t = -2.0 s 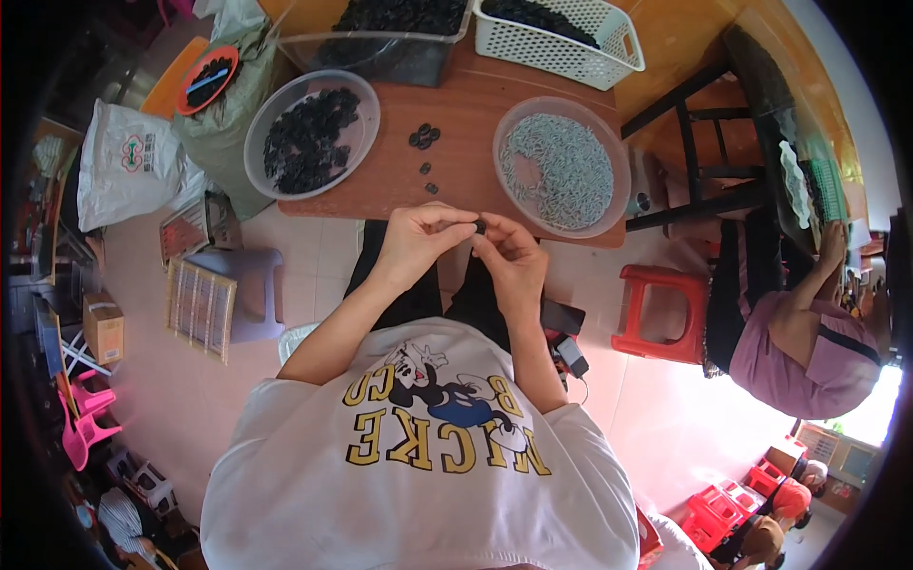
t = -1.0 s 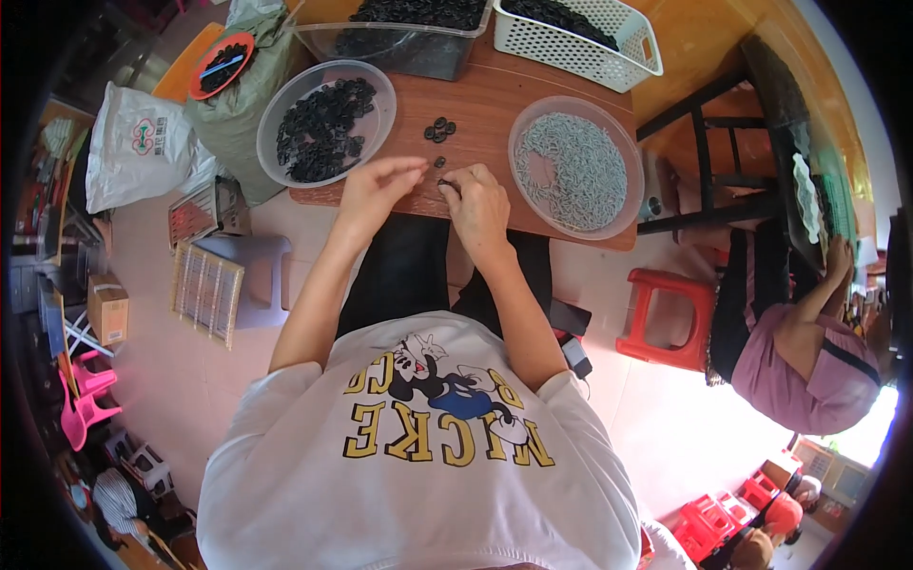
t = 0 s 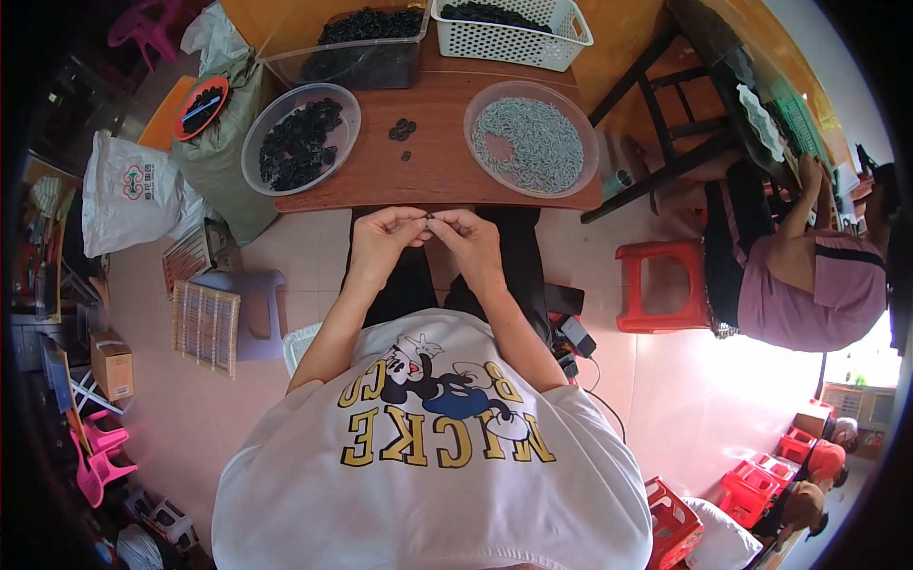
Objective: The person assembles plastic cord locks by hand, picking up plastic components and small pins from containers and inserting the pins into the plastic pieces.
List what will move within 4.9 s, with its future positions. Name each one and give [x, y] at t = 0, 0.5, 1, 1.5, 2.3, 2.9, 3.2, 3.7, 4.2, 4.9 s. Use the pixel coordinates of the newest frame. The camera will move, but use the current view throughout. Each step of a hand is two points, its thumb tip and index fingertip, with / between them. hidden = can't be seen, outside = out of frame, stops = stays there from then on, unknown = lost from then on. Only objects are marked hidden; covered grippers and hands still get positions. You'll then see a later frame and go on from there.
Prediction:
small black cord lock plunger: [428, 218] [470, 249] [476, 243] [480, 237] [445, 195] [438, 169] [430, 178] [437, 176] [449, 178] [463, 159]
black oval cord lock shell: [411, 127] [411, 127] [411, 127] [411, 127] [411, 127] [411, 127] [411, 127] [411, 127] [411, 127] [433, 135]
small silver metal pin: hidden hidden hidden hidden [439, 202] [437, 182] [432, 191] [438, 192] [448, 192] [457, 171]
left hand: [421, 222]/[425, 213] [470, 128]/[472, 121] [477, 135]/[481, 134] [493, 136]/[497, 127] [424, 198]/[427, 185] [425, 179]/[427, 168] [424, 192]/[427, 179] [429, 187]/[429, 173] [418, 170]/[418, 163] [430, 144]/[430, 132]
right hand: [434, 224]/[432, 219] [471, 252]/[468, 247] [474, 248]/[470, 244] [479, 241]/[476, 232] [451, 207]/[452, 191] [450, 185]/[449, 172] [439, 196]/[441, 189] [444, 192]/[447, 185] [456, 196]/[456, 188] [467, 175]/[467, 163]

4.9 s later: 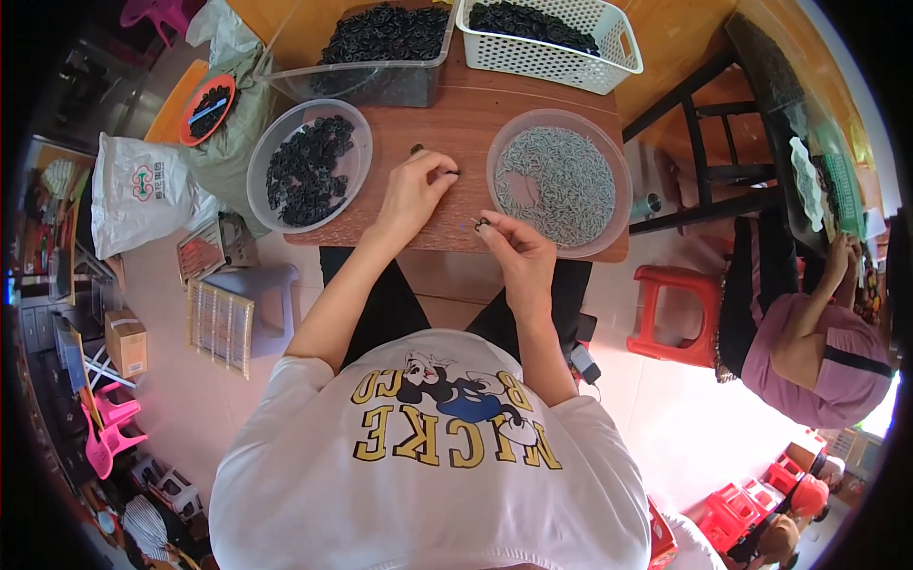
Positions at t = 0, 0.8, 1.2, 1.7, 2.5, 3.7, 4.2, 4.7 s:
small black cord lock plunger: [420, 193] [420, 193] [420, 193] [420, 193] [420, 193] [420, 193] [421, 202] [463, 277]
black oval cord lock shell: [452, 172] [463, 206] [469, 216] [465, 222] [460, 231] hidden hidden hidden
left hand: [448, 179]/[450, 165] [447, 207]/[452, 201] [456, 220]/[461, 209] [459, 240]/[460, 213] [452, 243]/[455, 224] [452, 105]/[453, 80] [402, 213]/[411, 200] [496, 175]/[497, 168]
right hand: [486, 230]/[487, 215] [471, 229]/[473, 222] [476, 227]/[478, 219] [473, 233]/[474, 208] [467, 241]/[467, 220] [439, 201]/[440, 191] [433, 204]/[433, 197] [465, 285]/[463, 272]

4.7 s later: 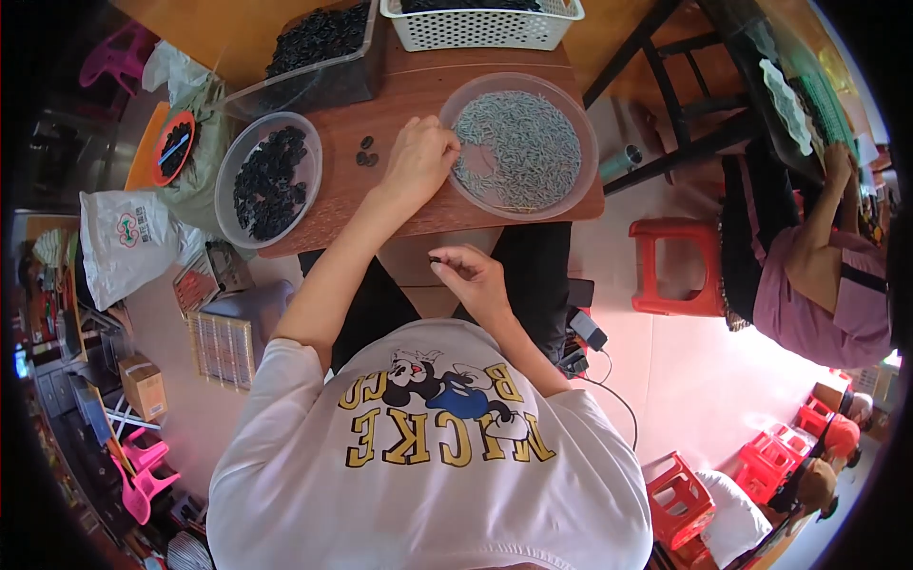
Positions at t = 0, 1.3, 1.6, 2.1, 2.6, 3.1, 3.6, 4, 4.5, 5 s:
small black cord lock plunger: [434, 259] [447, 261] [448, 260] [473, 234] [436, 211] [429, 220] [423, 226] [421, 221] [421, 226] [407, 225]
small silver metal pin: hidden hidden hidden hidden [433, 210] [433, 220] [427, 227] [426, 224] [427, 227] [416, 227]
left hand: [452, 151]/[451, 144] [462, 143]/[468, 137] [465, 148]/[467, 144] [454, 149]/[463, 144] [415, 210]/[420, 200] [418, 217]/[420, 201] [418, 222]/[420, 202] [414, 217]/[415, 198] [414, 223]/[416, 201] [400, 223]/[404, 201]
right hand: [438, 267]/[434, 255] [448, 268]/[445, 256] [448, 269]/[445, 255] [470, 244]/[470, 229] [447, 217]/[447, 201] [440, 226]/[439, 212] [434, 231]/[435, 220] [434, 227]/[437, 214] [434, 231]/[436, 220] [422, 229]/[423, 218]

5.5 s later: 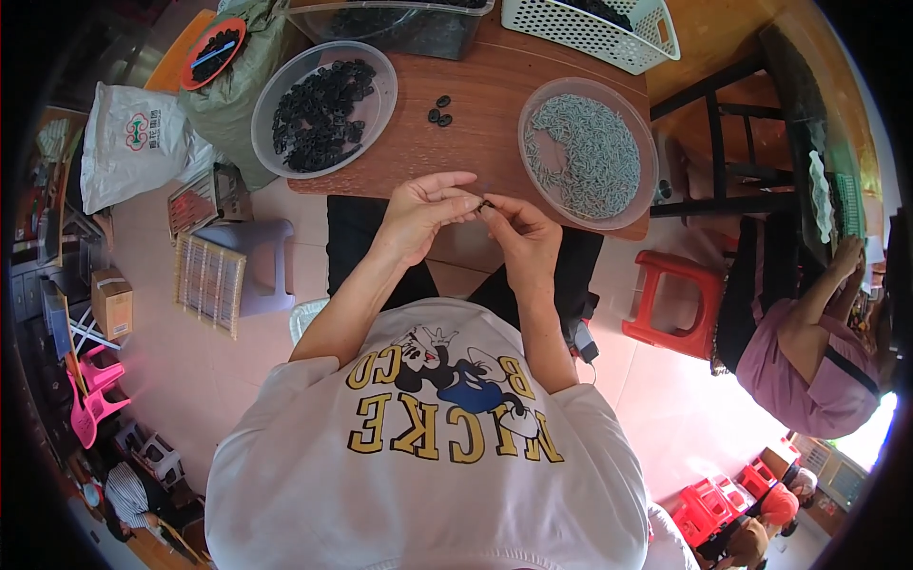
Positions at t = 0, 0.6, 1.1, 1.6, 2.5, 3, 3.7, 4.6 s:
small black cord lock plunger: [485, 204] [492, 206] [508, 201] [509, 200] [493, 199] [494, 203] hidden hidden
black oval cord lock shell: [444, 120] [444, 120] [444, 120] [455, 139] [479, 183] [487, 194] [486, 202] [482, 207]
small silver metal pin: [479, 208] [486, 210] [501, 202] [502, 201] hidden hidden hidden hidden
left hand: [469, 200]/[472, 178] [478, 203]/[481, 176] [455, 161]/[455, 143] [458, 138]/[461, 127] [467, 192]/[475, 177] [475, 203]/[481, 187] [474, 220]/[480, 194] [466, 219]/[475, 196]
right hand: [487, 212]/[487, 199] [493, 217]/[496, 206] [507, 212]/[512, 199] [509, 207]/[513, 194] [493, 205]/[495, 198] [491, 210]/[496, 188] [487, 216]/[490, 190] [484, 220]/[487, 197]

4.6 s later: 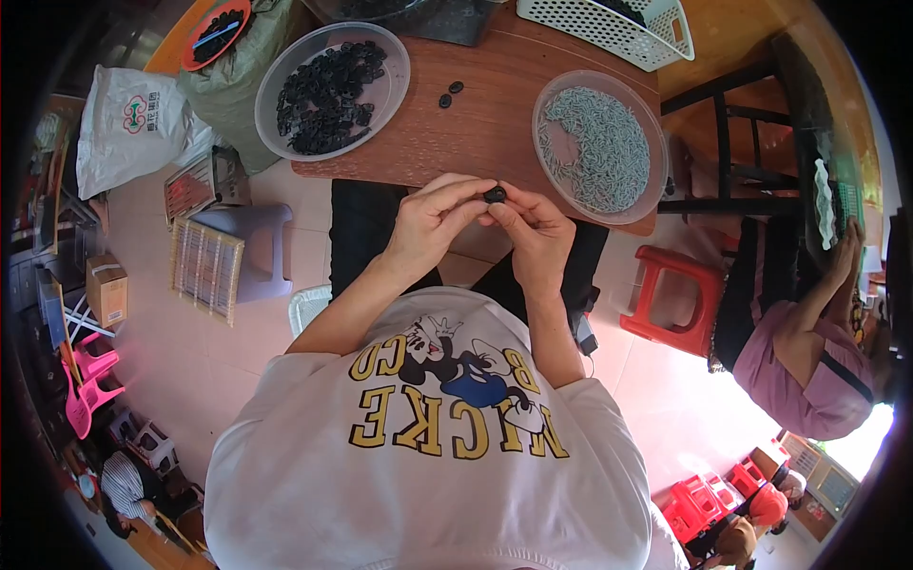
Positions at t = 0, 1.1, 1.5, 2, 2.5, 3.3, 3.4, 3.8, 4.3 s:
small black cord lock plunger: hidden hidden hidden hidden hidden [401, 102] [442, 126] [496, 163] [493, 183]
left hand: [479, 207]/[489, 184] outside [451, 99]/[449, 95] [346, 109]/[348, 100] [354, 116]/[356, 104] [386, 107]/[389, 103] [422, 129]/[426, 122] [487, 168]/[490, 157] [488, 178]/[491, 175]
right hand: [496, 209]/[500, 185] [481, 249]/[478, 233] [477, 247]/[474, 235] [451, 257]/[450, 246] [453, 258]/[451, 247] [462, 196]/[460, 180] [468, 176]/[466, 158] [503, 173]/[502, 165] [496, 194]/[500, 184]

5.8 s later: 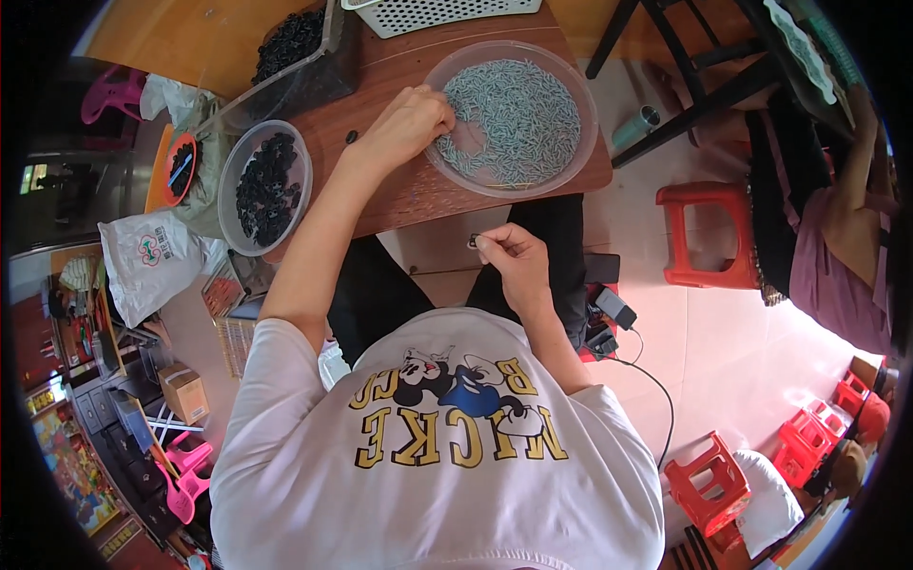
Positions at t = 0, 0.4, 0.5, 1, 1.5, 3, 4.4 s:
small black cord lock plunger: [474, 241] [475, 239] [475, 238] [452, 211] [414, 222] [419, 228] [421, 228]
small silver metal pin: hidden hidden hidden [429, 199] [408, 226] [417, 233] [417, 233]
left hand: [444, 125]/[445, 121] [448, 132]/[451, 125] [449, 129]/[454, 121] [414, 194]/[420, 189] [393, 219]/[397, 202] [402, 229]/[402, 205] [404, 224]/[405, 202]
right hand: [480, 241]/[479, 241] [481, 240]/[480, 240] [481, 239]/[479, 237] [458, 217]/[456, 198] [418, 225]/[419, 217] [422, 234]/[427, 230] [427, 234]/[429, 229]

